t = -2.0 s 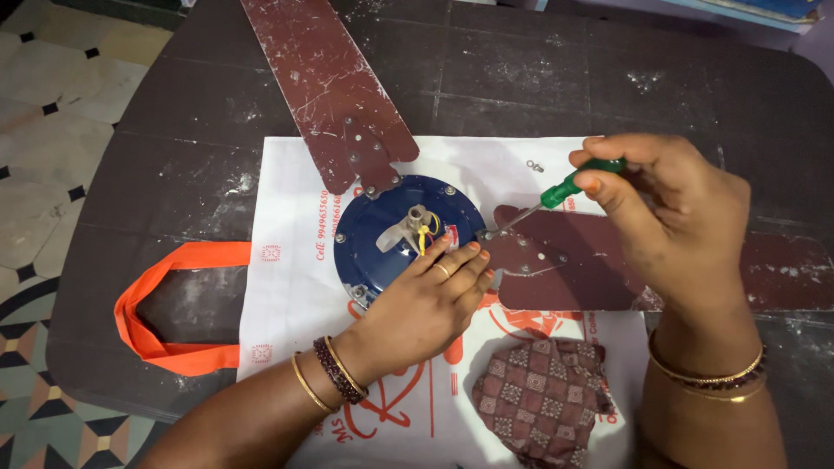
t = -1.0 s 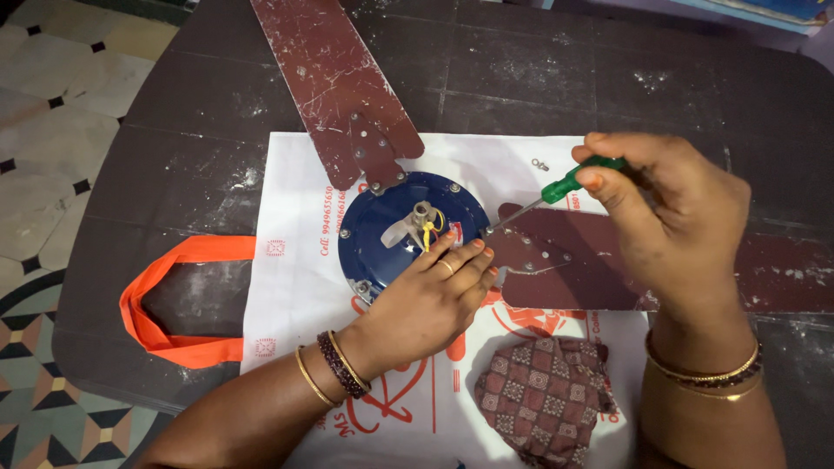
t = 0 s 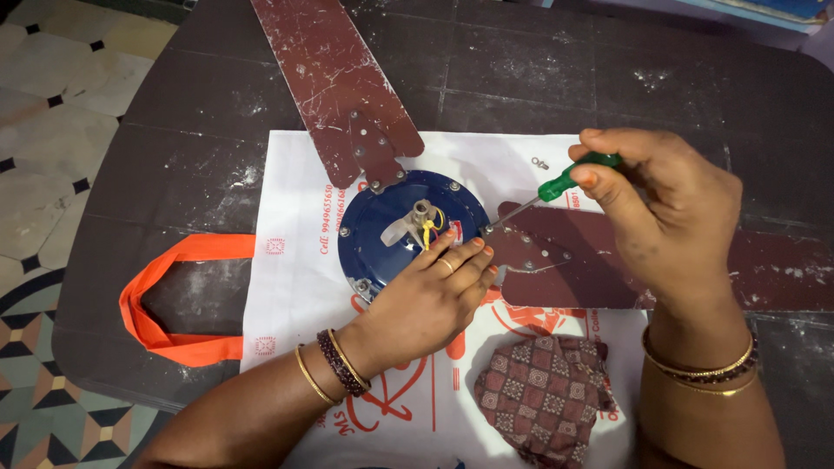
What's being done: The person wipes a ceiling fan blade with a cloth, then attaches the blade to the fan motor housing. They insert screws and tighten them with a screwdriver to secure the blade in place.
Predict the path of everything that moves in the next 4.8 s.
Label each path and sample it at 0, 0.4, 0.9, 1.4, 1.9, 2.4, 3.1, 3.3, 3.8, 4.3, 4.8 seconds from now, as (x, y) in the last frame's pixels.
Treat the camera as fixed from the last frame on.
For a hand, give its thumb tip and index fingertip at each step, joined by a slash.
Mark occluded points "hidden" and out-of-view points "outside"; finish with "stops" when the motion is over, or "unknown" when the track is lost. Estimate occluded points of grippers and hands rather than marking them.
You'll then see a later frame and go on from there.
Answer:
green-handled screwdriver: (554, 189) (550, 184) (546, 186) (547, 190) (548, 191) (547, 190) (540, 186) (539, 188) (535, 192) (542, 186) (543, 185)
right hand: (579, 165)/(590, 142) (587, 166)/(586, 120) (581, 167)/(582, 134) (579, 167)/(610, 140) (578, 173)/(590, 142) (574, 168)/(585, 139) (569, 172)/(581, 142) (556, 177)/(578, 144) (545, 186)/(580, 136) (562, 167)/(573, 129) (564, 167)/(581, 132)

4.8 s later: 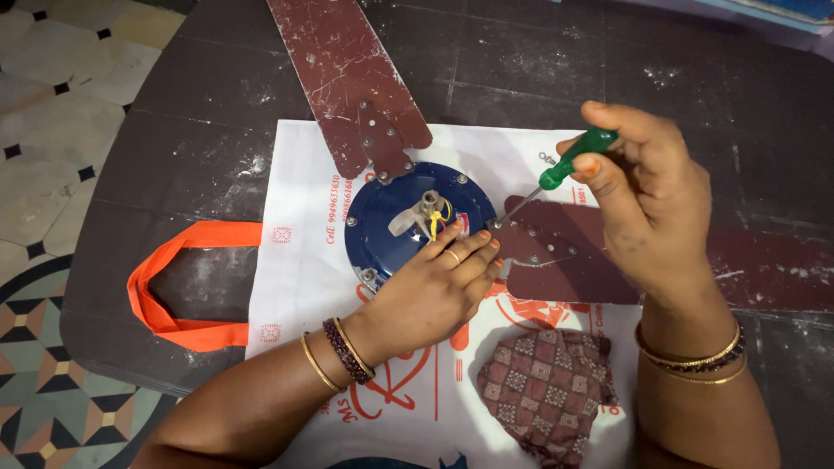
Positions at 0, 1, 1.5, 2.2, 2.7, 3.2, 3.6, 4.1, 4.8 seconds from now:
left hand: (482, 296)/(493, 265) (480, 295)/(492, 264) (482, 295)/(493, 262) (481, 294)/(492, 264) (482, 293)/(492, 263) (481, 294)/(493, 262) (481, 287)/(500, 257) (554, 213)/(555, 167) (554, 197)/(552, 178)

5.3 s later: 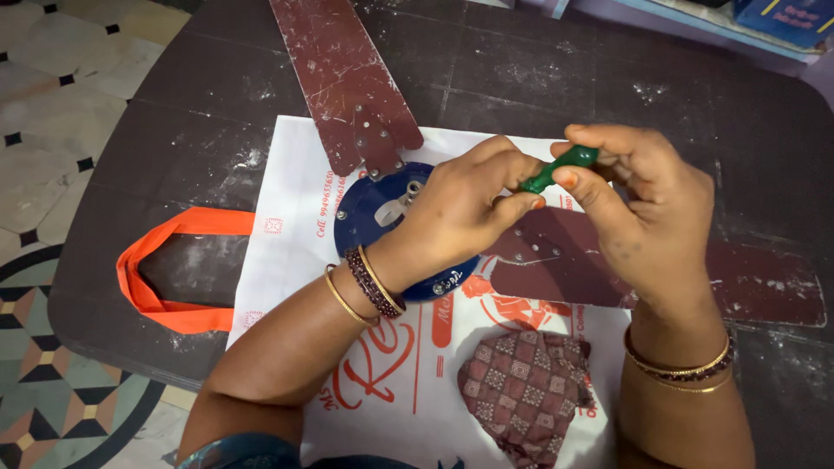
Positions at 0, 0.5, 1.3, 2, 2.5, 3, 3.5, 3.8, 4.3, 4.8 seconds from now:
left hand: (540, 203)/(538, 178) (532, 201)/(541, 170) (534, 207)/(537, 180) (545, 208)/(531, 182) (524, 200)/(541, 174) (528, 202)/(531, 182) (525, 202)/(545, 177) (534, 209)/(538, 181) (524, 202)/(530, 174) (522, 201)/(533, 177)
right hand: (562, 169)/(577, 133) (564, 171)/(573, 134) (560, 183)/(582, 136) (549, 177)/(586, 149) (572, 170)/(584, 136) (569, 174)/(591, 140) (559, 183)/(591, 160) (549, 183)/(590, 158) (565, 175)/(569, 143) (558, 176)/(586, 154)

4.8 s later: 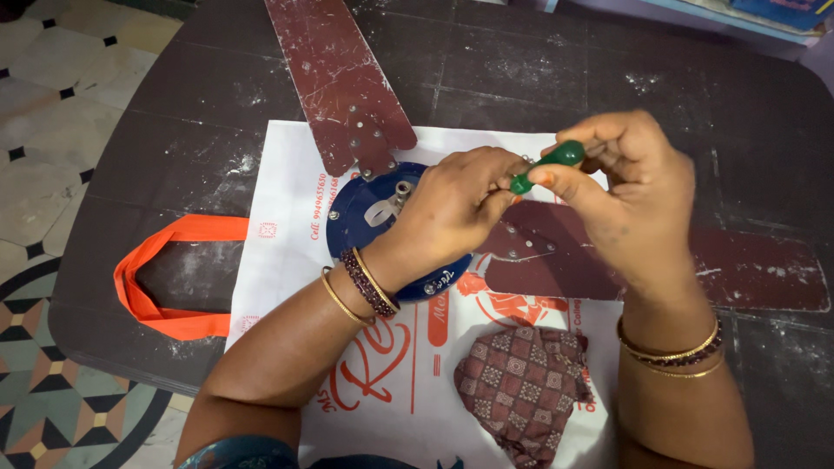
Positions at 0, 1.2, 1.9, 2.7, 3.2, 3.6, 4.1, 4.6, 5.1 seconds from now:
green-handled screwdriver: (525, 181) (522, 187) (517, 185) (529, 190) (626, 136) (563, 157) (524, 180) stops
left hand: (509, 194)/(519, 170) (513, 202)/(505, 189) (500, 199)/(516, 176) (521, 208)/(519, 186) (488, 266)/(512, 218) (459, 298)/(482, 259) (455, 294)/(476, 252) stops
right hand: (542, 168)/(570, 144) (536, 175)/(566, 130) (540, 187)/(552, 132) (537, 177)/(569, 141) (687, 114)/(725, 84) (610, 138)/(643, 112) (559, 158)/(584, 138) (564, 157)/(586, 136) (564, 156)/(576, 133)

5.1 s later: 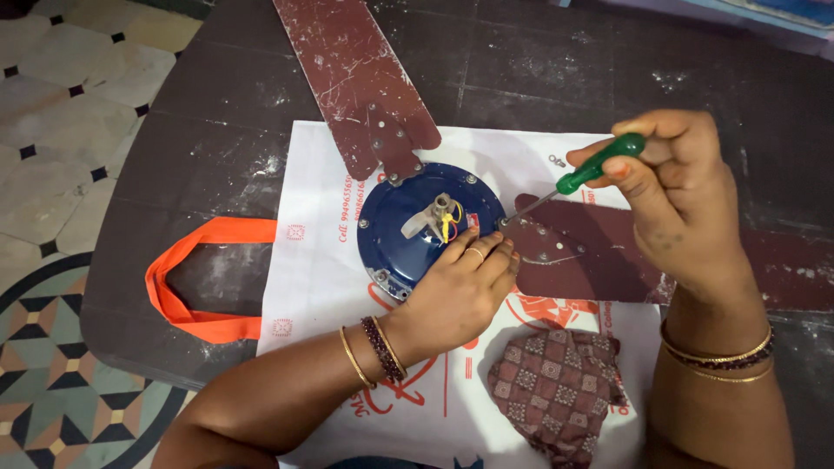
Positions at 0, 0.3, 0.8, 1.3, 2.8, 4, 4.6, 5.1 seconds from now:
green-handled screwdriver: (572, 182) (574, 180) (571, 178) (575, 172) (576, 177) (565, 189) (545, 194) (546, 182)
left hand: (497, 293)/(513, 256) (496, 294)/(513, 256) (495, 294)/(513, 257) (498, 293)/(512, 256) (502, 292)/(509, 253) (499, 286)/(511, 246) (510, 266)/(503, 217) (534, 196)/(517, 198)
right hand: (615, 162)/(628, 139) (621, 159)/(634, 135) (616, 158)/(625, 133) (624, 148)/(631, 123) (586, 180)/(618, 121) (595, 185)/(582, 148) (532, 179)/(559, 145) (565, 175)/(560, 112)

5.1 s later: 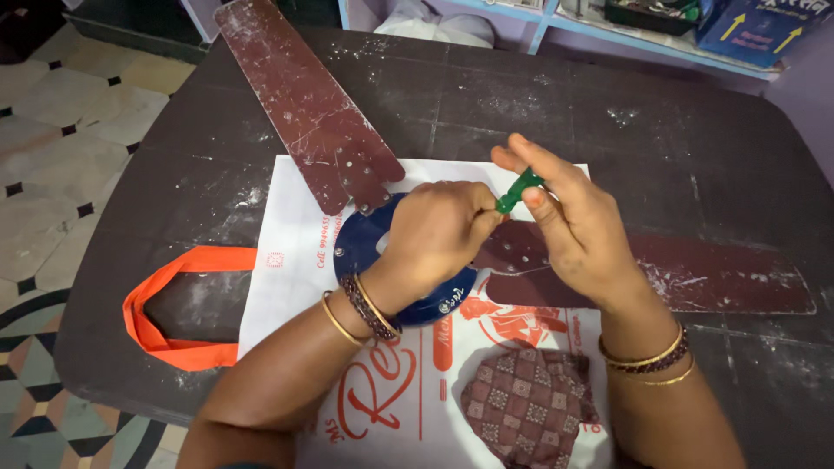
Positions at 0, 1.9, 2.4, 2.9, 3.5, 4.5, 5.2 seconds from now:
green-handled screwdriver: (509, 201) (520, 190) (528, 179) (518, 185) (523, 194) (504, 200) (507, 206)
right hand: (522, 192)/(516, 139) (522, 187)/(524, 147) (533, 173)/(537, 134) (522, 189)/(522, 143) (523, 187)/(545, 144) (509, 197)/(523, 159) (525, 198)/(512, 159)

